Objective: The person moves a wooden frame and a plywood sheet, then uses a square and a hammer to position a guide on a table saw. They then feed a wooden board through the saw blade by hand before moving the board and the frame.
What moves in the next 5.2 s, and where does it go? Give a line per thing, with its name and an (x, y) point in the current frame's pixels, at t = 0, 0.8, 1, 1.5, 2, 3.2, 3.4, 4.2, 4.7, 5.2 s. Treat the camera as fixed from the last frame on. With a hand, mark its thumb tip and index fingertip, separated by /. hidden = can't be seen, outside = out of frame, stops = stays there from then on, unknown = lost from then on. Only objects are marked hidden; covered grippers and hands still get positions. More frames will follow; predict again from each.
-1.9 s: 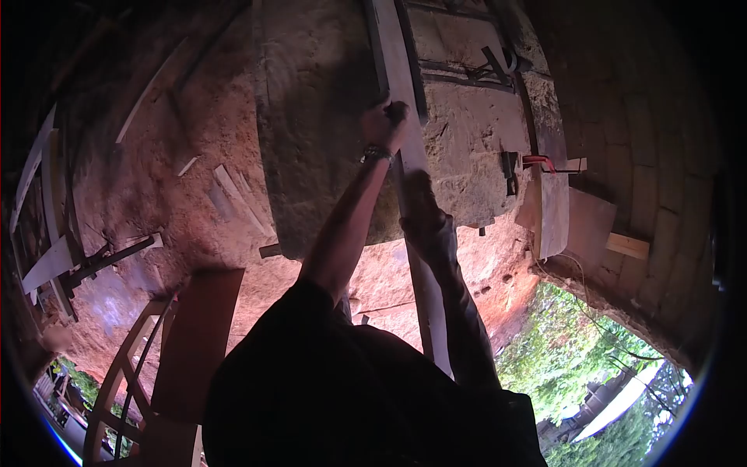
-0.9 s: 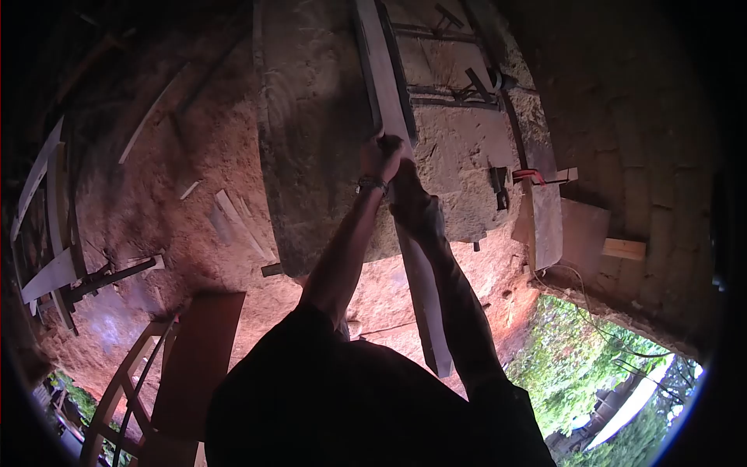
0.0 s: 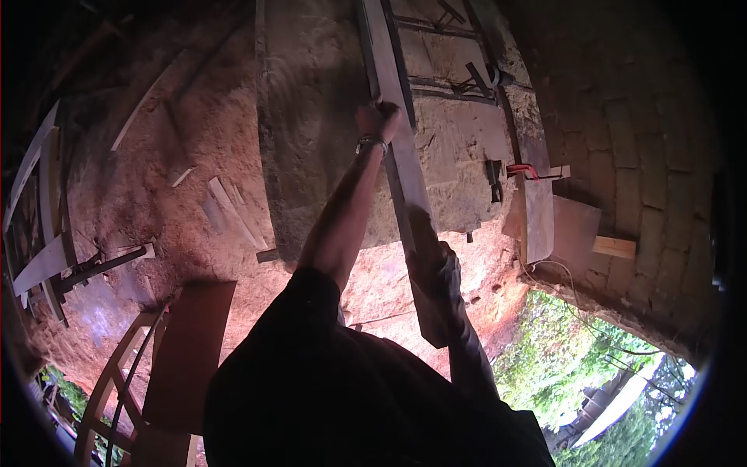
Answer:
long pale wooden board: (391, 93) (391, 100) (389, 90) (386, 74) (382, 62) (383, 55) (382, 52) (380, 45) stops
left hand: (391, 104)/(382, 101) (413, 154)/(393, 134) (408, 148)/(389, 130) (400, 125)/(388, 115) (400, 111)/(380, 97) (400, 120)/(384, 103) (397, 111)/(383, 97) (391, 103)/(380, 91) (388, 95)/(378, 82) (392, 91)/(377, 82)
right hand: (414, 255)/(428, 219) (410, 233)/(430, 219) (409, 228)/(429, 215) (404, 207)/(424, 196) (394, 185)/(415, 178) (391, 155)/(404, 153) (394, 150)/(404, 150) (399, 181)/(404, 164) (398, 170)/(404, 152) (391, 157)/(402, 131)

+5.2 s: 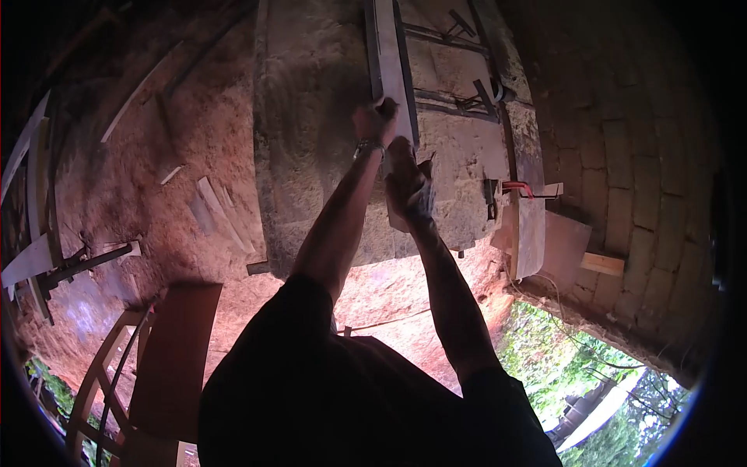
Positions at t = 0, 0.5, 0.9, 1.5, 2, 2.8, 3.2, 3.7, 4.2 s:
long pale wooden board: (389, 53) (392, 61) (392, 60) (388, 50) (386, 47) (384, 35) (383, 28) (381, 28) (382, 19)
left hand: (398, 106)/(382, 95) (395, 133)/(388, 123) (393, 125)/(386, 114) (388, 107)/(383, 95) (383, 105)/(382, 96) (384, 103)/(383, 101) (383, 106)/(384, 108) (400, 154)/(388, 136) (399, 150)/(393, 137)
right hand: (393, 177)/(406, 150) (387, 161)/(403, 134) (384, 148)/(398, 124) (380, 127)/(393, 107) (380, 120)/(401, 95) (386, 110)/(402, 90) (381, 108)/(398, 90) (385, 119)/(401, 97) (381, 121)/(388, 112)

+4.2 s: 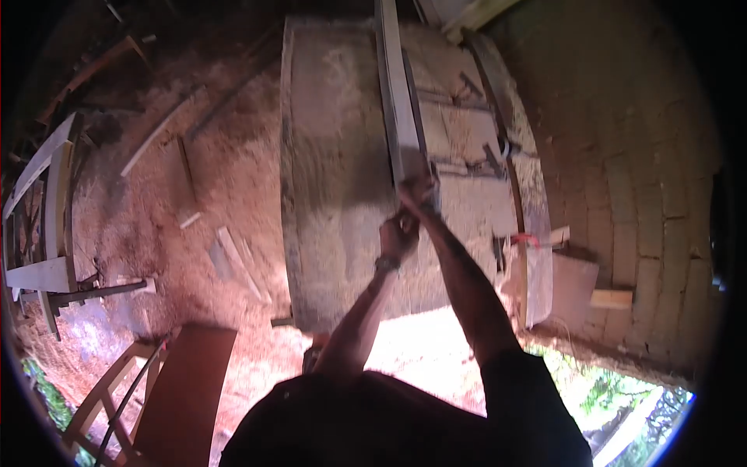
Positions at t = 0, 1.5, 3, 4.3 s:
long pale wooden board: (398, 88) (407, 138) (402, 121) (400, 105)
left hand: (416, 219)/(410, 206) (413, 207)/(408, 195) (411, 181)/(403, 170) (411, 177)/(404, 164)
right hand: (397, 185)/(403, 177) (423, 227)/(417, 185) (418, 198)/(404, 163) (423, 196)/(412, 150)

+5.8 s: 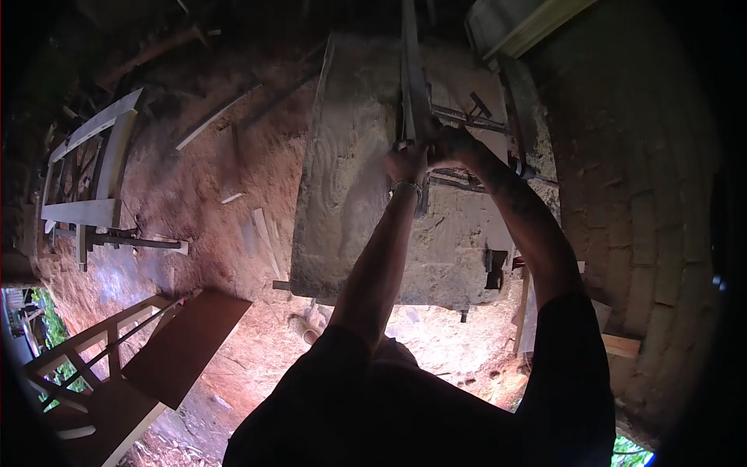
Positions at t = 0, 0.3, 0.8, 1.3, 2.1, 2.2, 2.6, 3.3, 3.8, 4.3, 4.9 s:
long pale wooden board: (412, 72) (409, 68) (395, 62) (344, 85) (267, 273) (280, 277) (318, 340) (271, 354) (236, 378) (318, 465) (403, 447)
left hand: (421, 143)/(409, 143) (428, 141)/(417, 153) (415, 102)/(394, 120) (301, 87)/(320, 96) (245, 355)/(247, 350) (260, 368)/(262, 361) (304, 408)/(308, 403) (274, 333)/(287, 342) (225, 366)/(240, 374) (314, 406)/(325, 404) (363, 387)/(369, 388)
right hand: (427, 174)/(427, 132) (427, 166)/(426, 132) (414, 158)/(418, 112) (369, 321)/(371, 295) (253, 318)/(258, 303) (271, 333)/(270, 319) (327, 445)/(334, 423) outside (343, 442)/(369, 435) outside outside

